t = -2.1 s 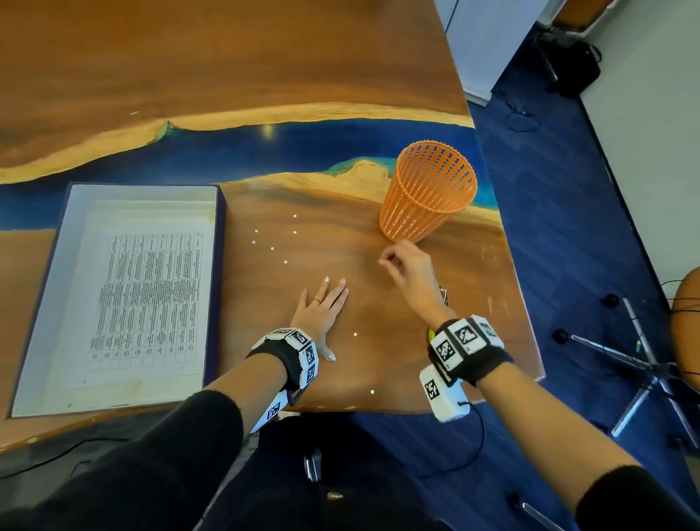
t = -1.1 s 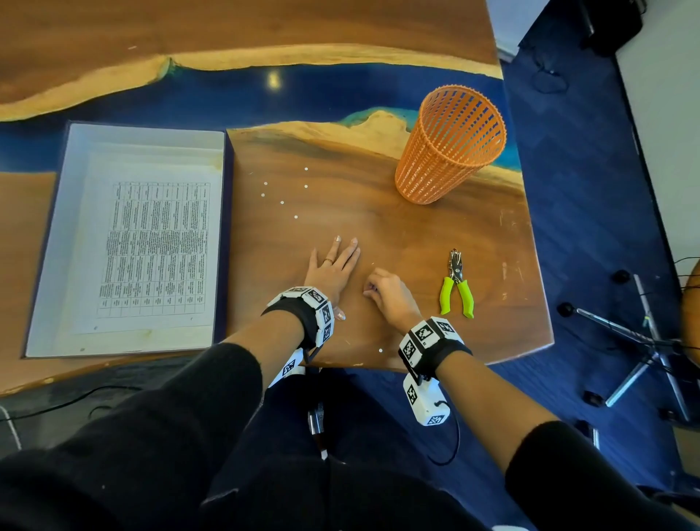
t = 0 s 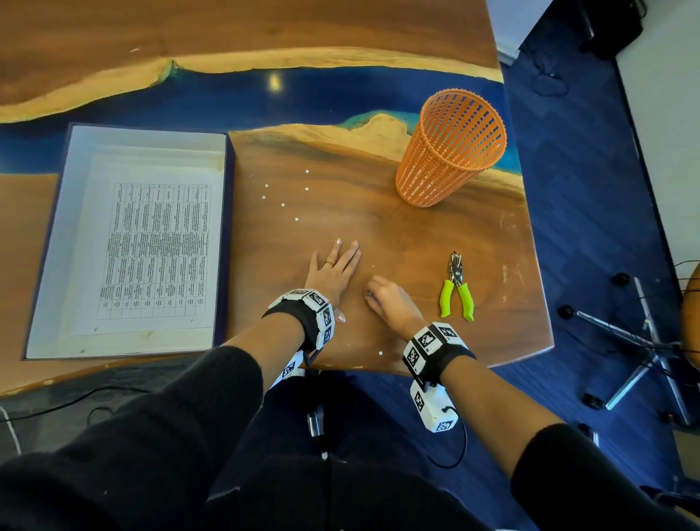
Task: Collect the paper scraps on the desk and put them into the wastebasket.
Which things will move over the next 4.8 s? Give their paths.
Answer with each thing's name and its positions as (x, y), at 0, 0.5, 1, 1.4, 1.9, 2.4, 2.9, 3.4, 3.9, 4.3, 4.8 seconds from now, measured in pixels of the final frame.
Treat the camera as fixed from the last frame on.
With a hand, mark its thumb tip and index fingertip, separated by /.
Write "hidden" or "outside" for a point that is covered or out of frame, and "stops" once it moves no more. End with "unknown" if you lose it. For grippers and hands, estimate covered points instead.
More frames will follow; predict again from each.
left hand: (341, 324)/(355, 250) (343, 305)/(359, 247) (336, 295)/(358, 248) (343, 308)/(359, 248) (356, 355)/(364, 280) (354, 367)/(363, 292) (354, 366)/(363, 292) (353, 367)/(362, 292) (354, 369)/(364, 293) (352, 325)/(360, 275) (336, 312)/(345, 267)
right hand: (366, 296)/(368, 296) (413, 187)/(411, 190) (465, 124)/(462, 127) (450, 132)/(454, 136) (381, 313)/(385, 310) (384, 357)/(384, 357) (381, 355)/(382, 356) (381, 352)/(385, 351) (403, 273)/(404, 274) (472, 127)/(473, 128) (464, 125)/(470, 125)

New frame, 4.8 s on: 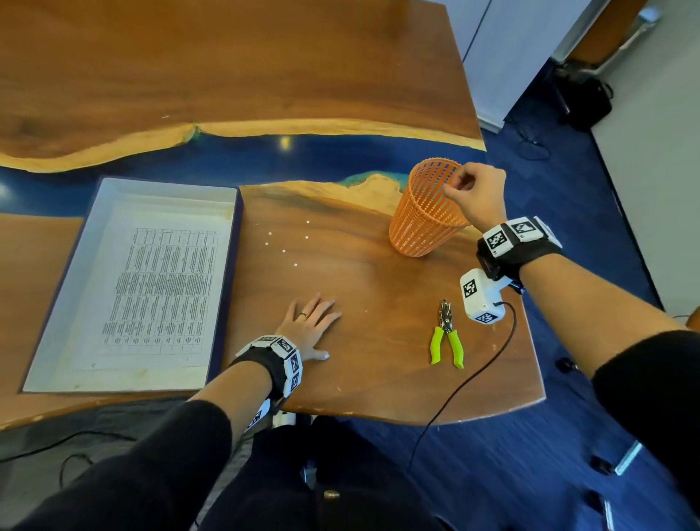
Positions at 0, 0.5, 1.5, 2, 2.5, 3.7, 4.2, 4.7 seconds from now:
left hand: (329, 355)/(339, 311) (328, 356)/(339, 312) (293, 320)/(270, 262) (294, 321)/(269, 263) (294, 323)/(270, 263) (290, 313)/(269, 261) (298, 303)/(282, 257) (296, 305)/(285, 259)
right hand: (447, 188)/(452, 188) (458, 187)/(451, 181) (298, 263)/(302, 267) (296, 265)/(303, 268) (295, 264)/(298, 266) (371, 174)/(371, 177) (440, 200)/(442, 202) (440, 204)/(440, 203)

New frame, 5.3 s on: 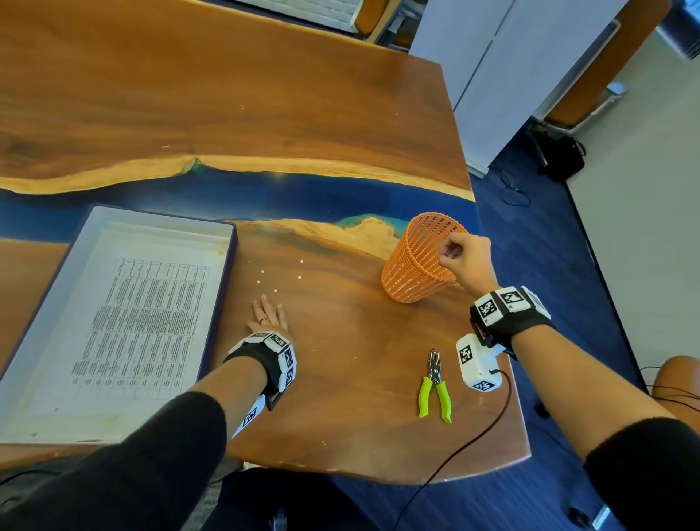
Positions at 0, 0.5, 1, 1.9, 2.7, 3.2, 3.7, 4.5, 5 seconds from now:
left hand: (280, 350)/(274, 299) (280, 350)/(275, 300) (279, 343)/(270, 301) (279, 347)/(241, 292) (281, 347)/(241, 291) (267, 331)/(242, 295) (274, 341)/(241, 294) (271, 339)/(253, 294) (316, 357)/(327, 305)
right hand: (444, 259)/(442, 257) (440, 256)/(440, 255) (398, 211)/(402, 213) (299, 277)/(301, 275) (301, 276)/(300, 281) (301, 278)/(301, 279) (301, 278)/(302, 281) (329, 258)/(329, 260) (426, 229)/(425, 229)

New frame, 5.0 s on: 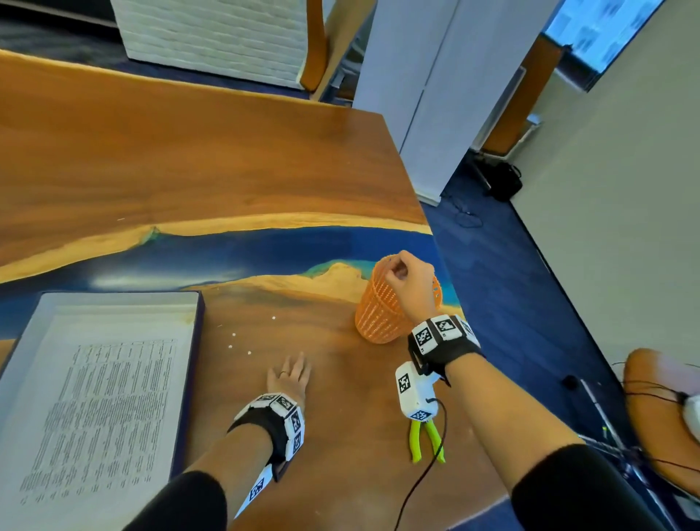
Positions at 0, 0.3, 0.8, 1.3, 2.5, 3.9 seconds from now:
left hand: (300, 417)/(305, 360) (299, 413)/(306, 359) (281, 418)/(270, 347) (246, 403)/(212, 347) stops
right hand: (390, 273)/(389, 274) (399, 287)/(402, 284) (347, 255)/(351, 260) (277, 318)/(276, 316) stops

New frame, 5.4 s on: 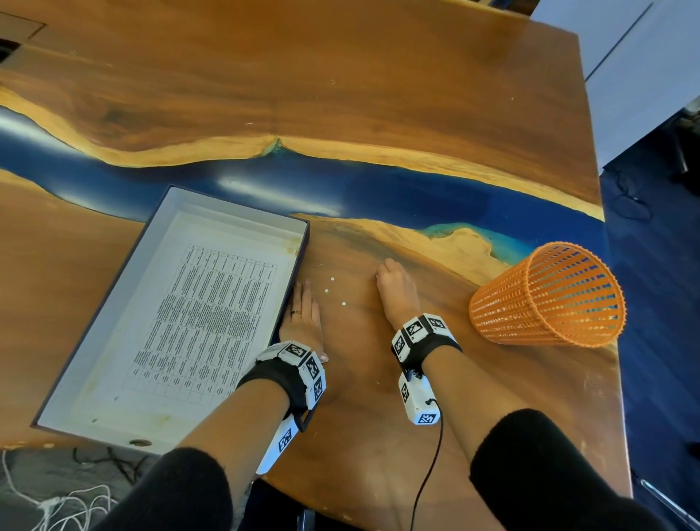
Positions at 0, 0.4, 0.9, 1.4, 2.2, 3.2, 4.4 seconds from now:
left hand: (327, 354)/(307, 286) (327, 355)/(307, 286) (327, 355)/(307, 285) (338, 337)/(314, 289) (346, 301)/(343, 303) (343, 302)/(339, 301) (354, 266)/(368, 259)
right hand: (386, 281)/(380, 276) (385, 270)/(386, 273) (381, 272)/(382, 274) (385, 274)/(384, 277) (386, 277)/(385, 282) (394, 286)/(390, 289) (422, 266)/(417, 265)

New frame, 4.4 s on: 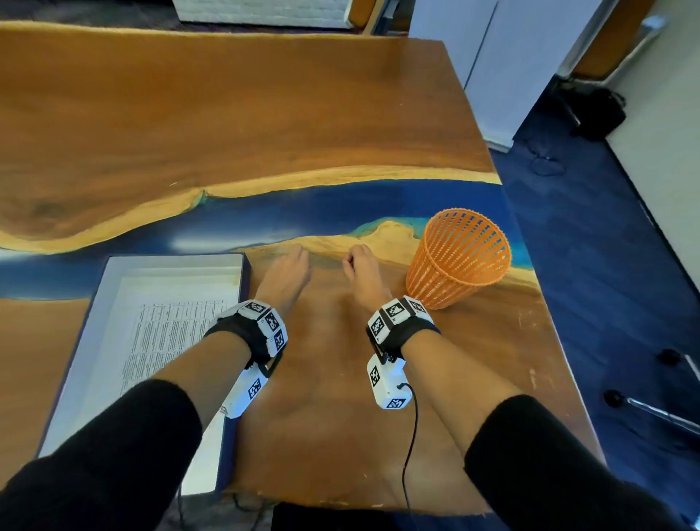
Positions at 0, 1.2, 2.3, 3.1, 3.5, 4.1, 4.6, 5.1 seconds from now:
left hand: (291, 278)/(302, 269) (458, 231)/(449, 234) (289, 352)/(257, 314) (291, 352)/(259, 318) (281, 318)/(275, 306) (277, 312)/(279, 311) (273, 309)/(278, 305) (277, 281)/(282, 277)
right hand: (348, 261)/(345, 262) (474, 234)/(478, 242) (281, 294)/(283, 294) (277, 293)/(281, 294) (295, 294)/(298, 295) (302, 292)/(302, 293) (302, 293)/(302, 294) (322, 270)/(320, 272)

